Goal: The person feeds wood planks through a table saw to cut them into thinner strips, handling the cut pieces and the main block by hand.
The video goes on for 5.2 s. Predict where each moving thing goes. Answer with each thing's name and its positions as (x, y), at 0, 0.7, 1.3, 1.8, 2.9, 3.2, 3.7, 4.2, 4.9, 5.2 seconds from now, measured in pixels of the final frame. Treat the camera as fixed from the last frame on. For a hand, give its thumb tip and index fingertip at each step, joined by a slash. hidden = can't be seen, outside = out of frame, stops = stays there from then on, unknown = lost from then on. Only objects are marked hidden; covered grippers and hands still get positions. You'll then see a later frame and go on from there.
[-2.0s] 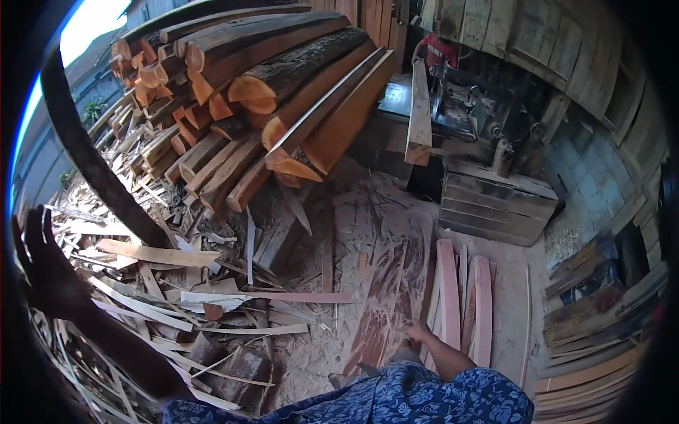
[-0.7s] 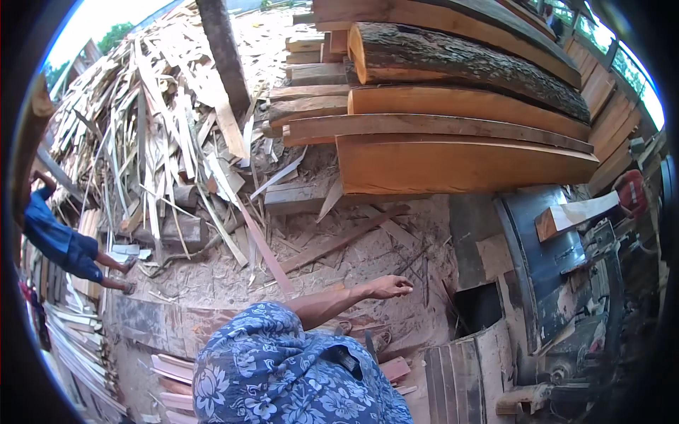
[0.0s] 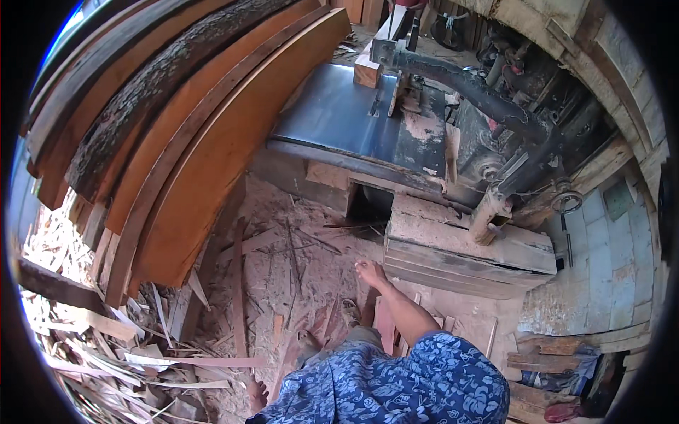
long pale wooden beam: (382, 45) (382, 45) (382, 45) (382, 45) (336, 138) (328, 150) (317, 178) (290, 235) (256, 336) (247, 374)
left hand: (252, 375)/(258, 378) (263, 314)/(263, 313) (287, 202)/(289, 212) (297, 173)/(307, 184) (283, 246)/(287, 237) (276, 264)/(282, 250) (264, 299)/(268, 286) (247, 340)/(254, 330) (231, 397)/(234, 385) (228, 419)/(235, 410)
right hand: (355, 265)/(356, 265) (340, 356)/(343, 356) (364, 253)/(365, 254) (349, 205)/(346, 209) (322, 263)/(323, 261) (318, 280)/(320, 277) unknown

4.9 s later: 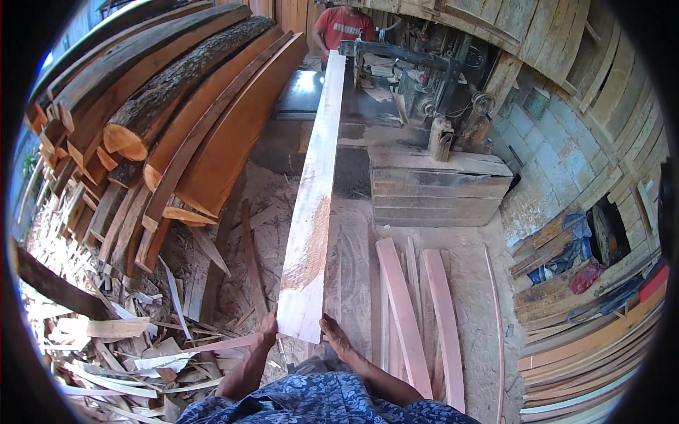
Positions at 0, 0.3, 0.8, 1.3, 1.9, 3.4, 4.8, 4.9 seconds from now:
long pale wooden beam: (317, 178) (311, 232) (308, 329) (306, 381) outside (325, 150) (353, 44) (353, 44)
hammer with wooden handle: hidden hidden hidden hidden hidden hidden (423, 131) (400, 119)
left hand: (277, 314)/(278, 303) (278, 339)/(284, 329) (283, 380)/(279, 366) (288, 398)/(282, 384) outside/(279, 416) (275, 266)/(296, 277) (318, 192)/(317, 202) (318, 206)/(317, 216)
right hand: (324, 327)/(322, 317) (320, 352)/(322, 341) (322, 391)/(323, 377) (324, 418)/(322, 399) outside (332, 268)/(333, 268) (433, 167)/(439, 157) (413, 156)/(417, 146)

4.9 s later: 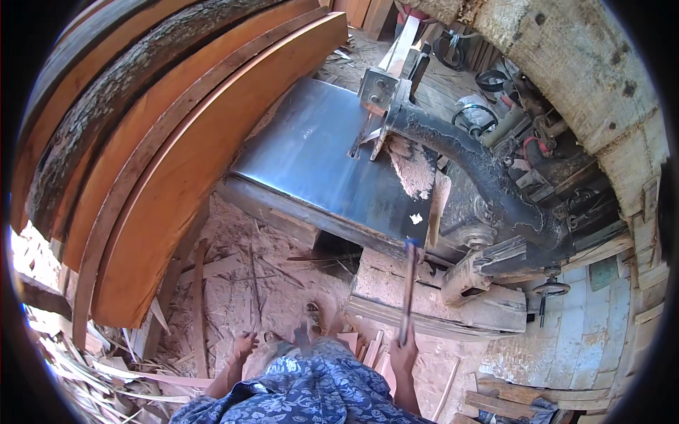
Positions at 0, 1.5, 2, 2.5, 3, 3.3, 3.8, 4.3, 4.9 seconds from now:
long pale wooden beam: (399, 55) (399, 55) (399, 55) (399, 55) (359, 151) (349, 168) (339, 206) (317, 247) (281, 329)
hammer with wooden handle: (408, 288) (472, 310) stops
left hand: (255, 331)/(255, 333) (230, 310)/(230, 310) (258, 287)/(265, 300) (294, 210)/(295, 218) (294, 220)/(296, 232) (283, 252)/(287, 255) (263, 298)/(270, 295) (253, 340)/(253, 319) (238, 379)/(237, 361)
right hand: (398, 337)/(414, 322) (476, 327)/(485, 315) (493, 160)/(499, 149) (491, 162)/(495, 155) (479, 175)/(485, 164) (397, 233)/(410, 222) (307, 331)/(314, 317) (288, 367)/(297, 351) (268, 407)/(276, 389)

